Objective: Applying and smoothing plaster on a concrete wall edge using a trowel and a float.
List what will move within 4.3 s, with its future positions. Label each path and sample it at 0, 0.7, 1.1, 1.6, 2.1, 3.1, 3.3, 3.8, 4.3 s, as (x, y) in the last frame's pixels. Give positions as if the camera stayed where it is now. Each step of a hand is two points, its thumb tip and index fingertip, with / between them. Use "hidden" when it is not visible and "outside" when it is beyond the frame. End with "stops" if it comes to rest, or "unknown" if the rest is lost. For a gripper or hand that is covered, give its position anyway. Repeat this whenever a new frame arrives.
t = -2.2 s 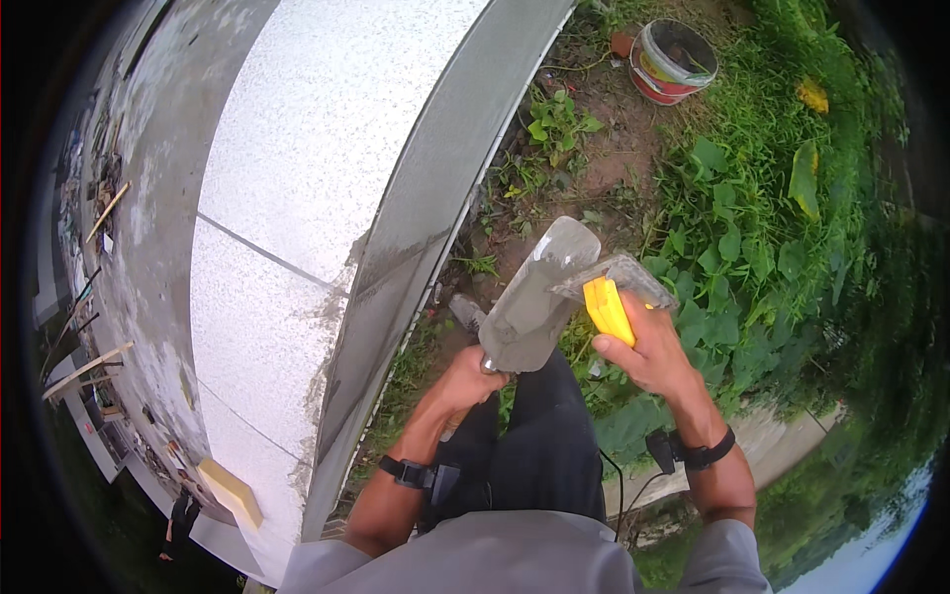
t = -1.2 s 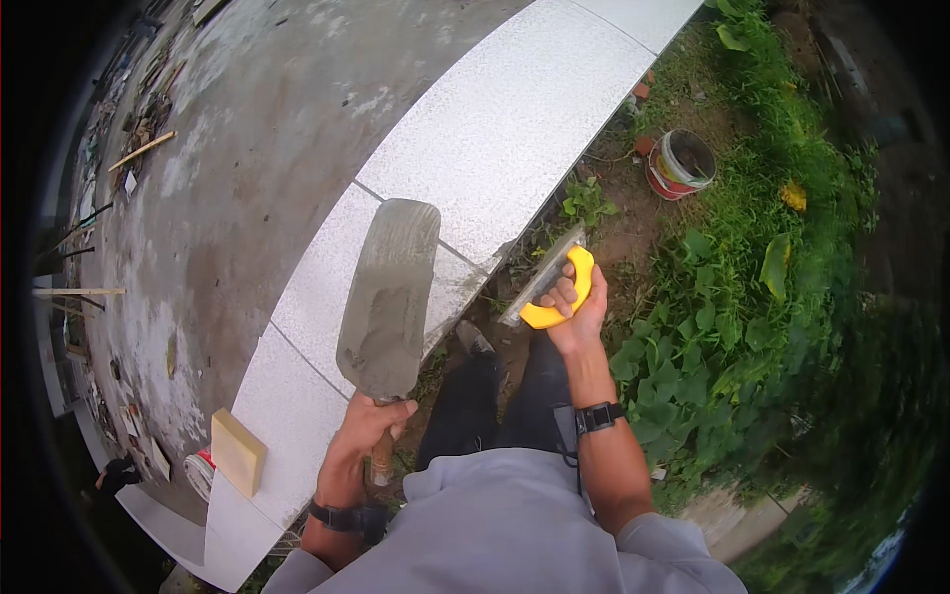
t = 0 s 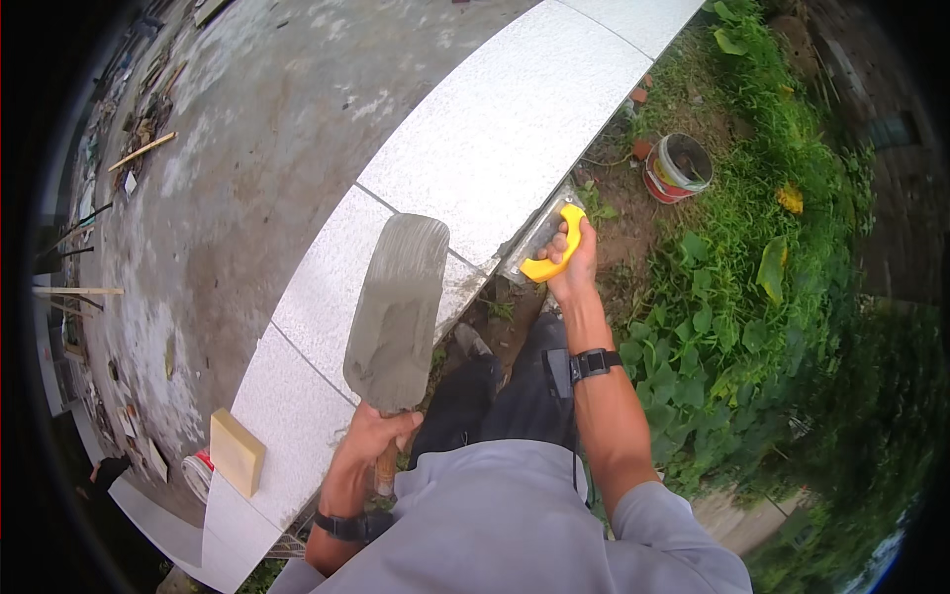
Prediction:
large steel trowel with wooden handle: (396, 315) (413, 304) (422, 294) (489, 269) (529, 289) (462, 270) (468, 255) (499, 237) (502, 222)
float with yellow handle: (548, 241) (560, 216) (572, 189) (602, 237) (598, 201) (594, 177) (610, 163) (617, 154) (619, 145)
left hand: (419, 420)/(414, 407) (439, 410)/(427, 400) (451, 399)/(441, 387) (485, 369)/(478, 362) (494, 371)/(495, 357) (488, 369)/(479, 352) (498, 356)/(490, 341) (541, 337)/(528, 327) (550, 323)/(534, 302)
right hand: (585, 219)/(566, 229) (594, 195)/(578, 206) (609, 170)/(593, 179) (603, 264)/(602, 257) (588, 221)/(607, 220) (625, 157)/(609, 165) (641, 147)/(626, 154) (644, 136)/(629, 143) (645, 130)/(631, 135)

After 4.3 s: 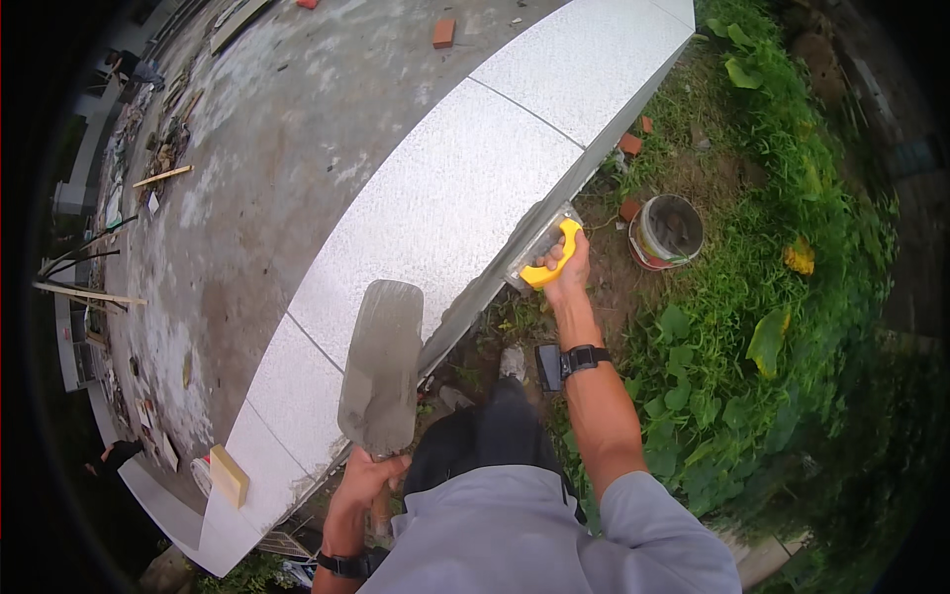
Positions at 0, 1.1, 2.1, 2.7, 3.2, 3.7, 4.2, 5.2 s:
large steel trowel with wooden handle: (382, 370) (392, 362) (363, 372) (362, 369) (362, 374) (359, 362) (341, 392) (371, 430)
float with yellow handle: (548, 251) (586, 208) (505, 273) (502, 258) (556, 241) (574, 264) (544, 244) (403, 470)
left hand: (408, 461)/(403, 439) (418, 456)/(410, 444) (401, 464)/(390, 448) (406, 460)/(393, 448) (404, 465)/(392, 455) (400, 453)/(387, 444) (388, 471)/(376, 466) (377, 504)/(371, 495)
right hand: (581, 230)/(564, 238) (615, 184)/(601, 192) (501, 262)/(515, 278) (500, 236)/(500, 248) (579, 209)/(559, 224) (578, 237)/(578, 243) (533, 211)/(539, 219) (401, 485)/(414, 461)

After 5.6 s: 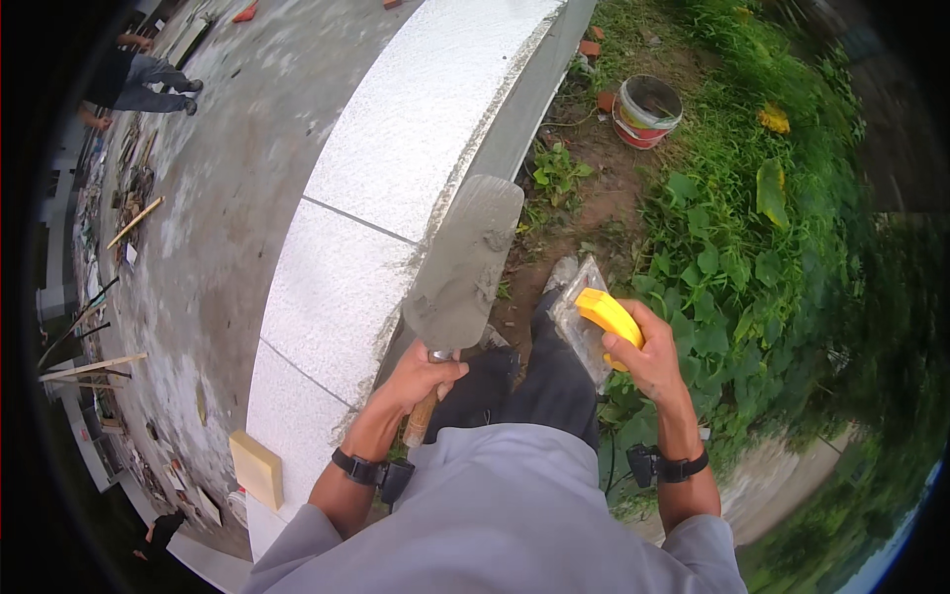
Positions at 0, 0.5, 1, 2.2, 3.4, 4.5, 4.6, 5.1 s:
large steel trowel with wooden handle: (463, 267) (510, 277) (484, 291) (459, 353) (509, 327) (464, 365) (466, 360) (476, 342)
float with yellow handle: (595, 319) (582, 302) (619, 284) (483, 239) (539, 283) (501, 211) (506, 203) (514, 195)
left hand: (466, 370)/(455, 362) (495, 366)/(489, 360) (482, 377)/(475, 366) (468, 410)/(465, 406) (500, 366)/(502, 357) (469, 418)/(467, 406) (470, 413)/(469, 399) (482, 397)/(481, 381)
right hand: (603, 333)/(606, 314) (585, 306)/(592, 285) (625, 265)/(616, 259) (492, 244)/(491, 239) (535, 297)/(540, 284) (513, 192)/(503, 207) (522, 186)/(512, 200) (528, 182)/(516, 192)

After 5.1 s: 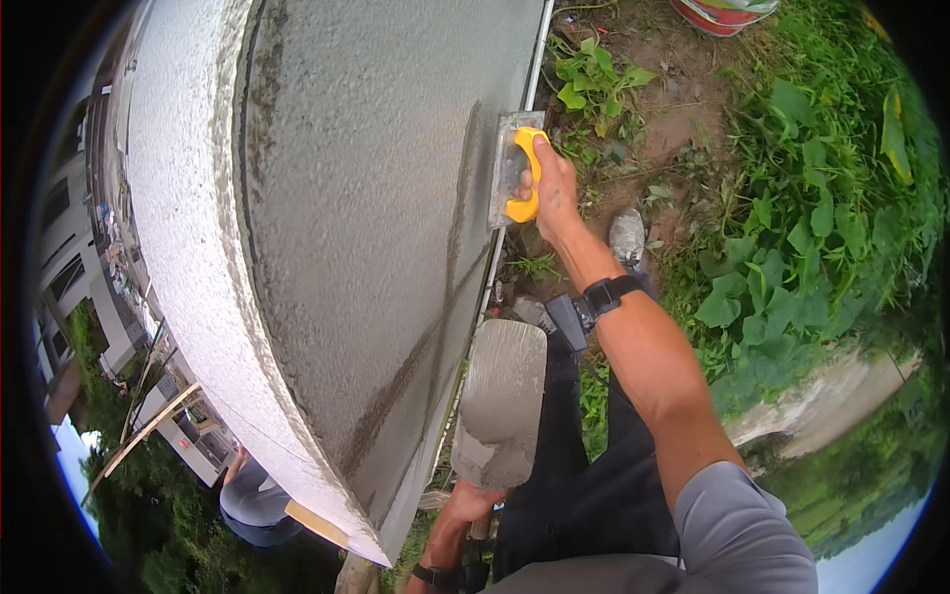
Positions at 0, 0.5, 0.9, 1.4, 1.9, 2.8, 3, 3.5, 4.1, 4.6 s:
large steel trowel with wooden handle: (499, 405) (469, 421) (483, 410) (501, 372) (570, 271) (526, 361) (538, 352) (538, 331) (543, 337) (520, 353)
float with yellow handle: (518, 171) (478, 266) (516, 113) (532, 88) (657, 242) (508, 62) (539, 34) outside (579, 45) (537, 68)
left hand: (506, 490)/(506, 464) (482, 504)/(481, 484) (492, 499)/(492, 480) (528, 472)/(525, 455) (582, 368)/(581, 365) (558, 461)/(554, 445) (567, 463)/(562, 444) (569, 441)/(565, 423) (561, 459)/(563, 438) (548, 468)/(542, 453)
right hand: (538, 142)/(522, 160) (480, 260)/(472, 280) (532, 81)/(514, 108) (553, 51)/(534, 76) (654, 286)/(667, 260) (541, 29)/(520, 51) (566, 0)/(546, 20) outside outside/(573, 18) (534, 17)/(526, 46)

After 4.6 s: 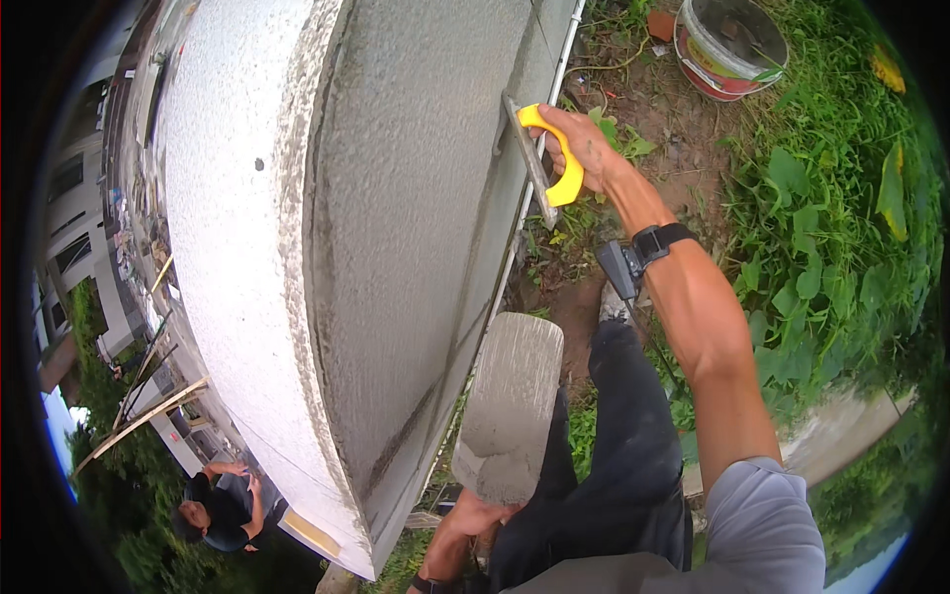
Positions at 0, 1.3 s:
large steel trowel with wooden handle: (508, 410) (541, 392)
float with yellow handle: (540, 159) (584, 442)
left hand: (523, 505)/(520, 492) (539, 480)/(531, 474)
right hand: (542, 108)/(533, 134) (585, 458)/(589, 430)

